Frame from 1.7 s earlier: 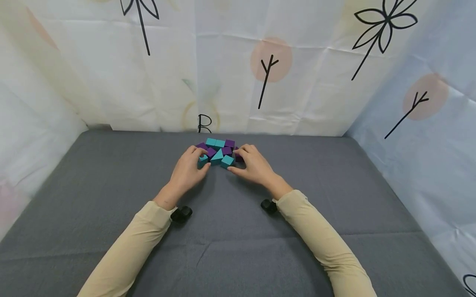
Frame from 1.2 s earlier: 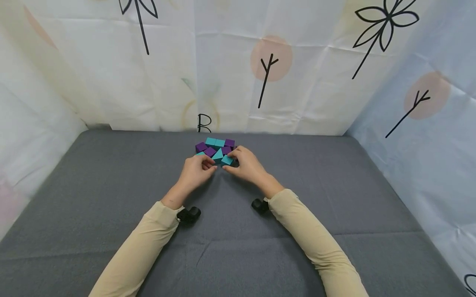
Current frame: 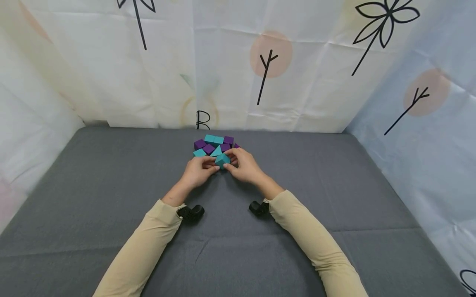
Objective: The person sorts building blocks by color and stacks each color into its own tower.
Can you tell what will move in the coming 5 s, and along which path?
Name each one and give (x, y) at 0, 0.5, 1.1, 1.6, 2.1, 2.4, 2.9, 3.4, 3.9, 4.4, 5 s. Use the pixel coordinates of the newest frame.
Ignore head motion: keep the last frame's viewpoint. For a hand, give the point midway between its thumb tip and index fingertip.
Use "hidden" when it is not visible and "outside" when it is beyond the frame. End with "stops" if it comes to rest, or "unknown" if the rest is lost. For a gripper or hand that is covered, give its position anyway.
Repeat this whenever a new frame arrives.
teal cube: (222, 161) (221, 158) (214, 164) (201, 171) (189, 175) (185, 177) stops
left hand: (216, 163) (216, 161) (210, 166) (197, 172) (184, 176) (180, 178) stops
right hand: (222, 160) (223, 159) (215, 166) (202, 173) (189, 178) (186, 180) (184, 181) (184, 180) (195, 163) (196, 155) (195, 152)

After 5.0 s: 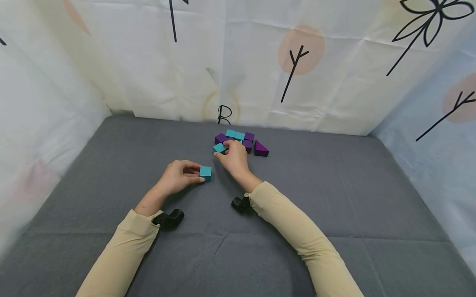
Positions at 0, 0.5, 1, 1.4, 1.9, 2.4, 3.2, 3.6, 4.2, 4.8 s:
teal cube: (219, 149) (221, 150) (221, 157) (219, 166) (218, 172) stops
right hand: (217, 147) (218, 148) (219, 156) (219, 164) (218, 170) (216, 172) (215, 172) (217, 166) (226, 146) (229, 136)

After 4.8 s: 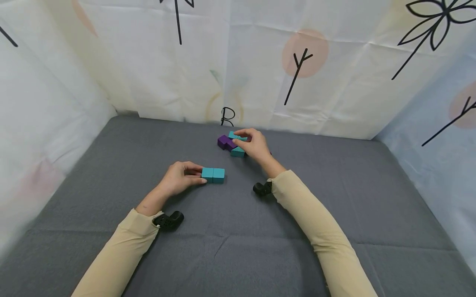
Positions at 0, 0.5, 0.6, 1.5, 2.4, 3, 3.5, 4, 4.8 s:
teal cube: (233, 135) (233, 135) (233, 135) (232, 134) (233, 130) (229, 135) (225, 144) (221, 152) (211, 164)
right hand: (232, 137) (232, 134) (233, 133) (230, 134) (231, 127) (228, 134) (224, 142) (219, 150) (209, 162)

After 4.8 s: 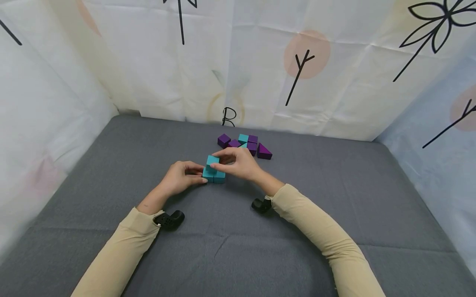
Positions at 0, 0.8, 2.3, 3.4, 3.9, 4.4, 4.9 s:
right hand: (211, 162) (206, 167) (224, 148) (240, 138) stops

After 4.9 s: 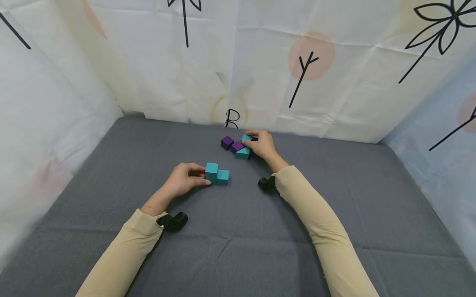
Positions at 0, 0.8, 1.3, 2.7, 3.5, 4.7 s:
teal cube: (246, 139) (246, 137) (245, 139) (235, 159) (227, 168) (223, 170)
right hand: (242, 136) (245, 132) (245, 136) (236, 160) (229, 169) (226, 170)

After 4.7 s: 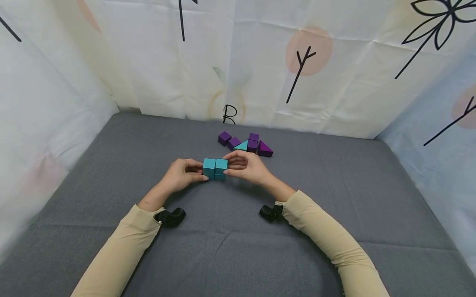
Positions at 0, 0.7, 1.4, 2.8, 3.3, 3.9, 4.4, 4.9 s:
teal triangular block: (242, 146) (242, 146) (242, 146) (238, 152) (237, 149) (237, 151) (235, 148) (229, 150)
right hand: (223, 166) (223, 165) (235, 151) (239, 151) (237, 148) (236, 147) (233, 148) (228, 151)

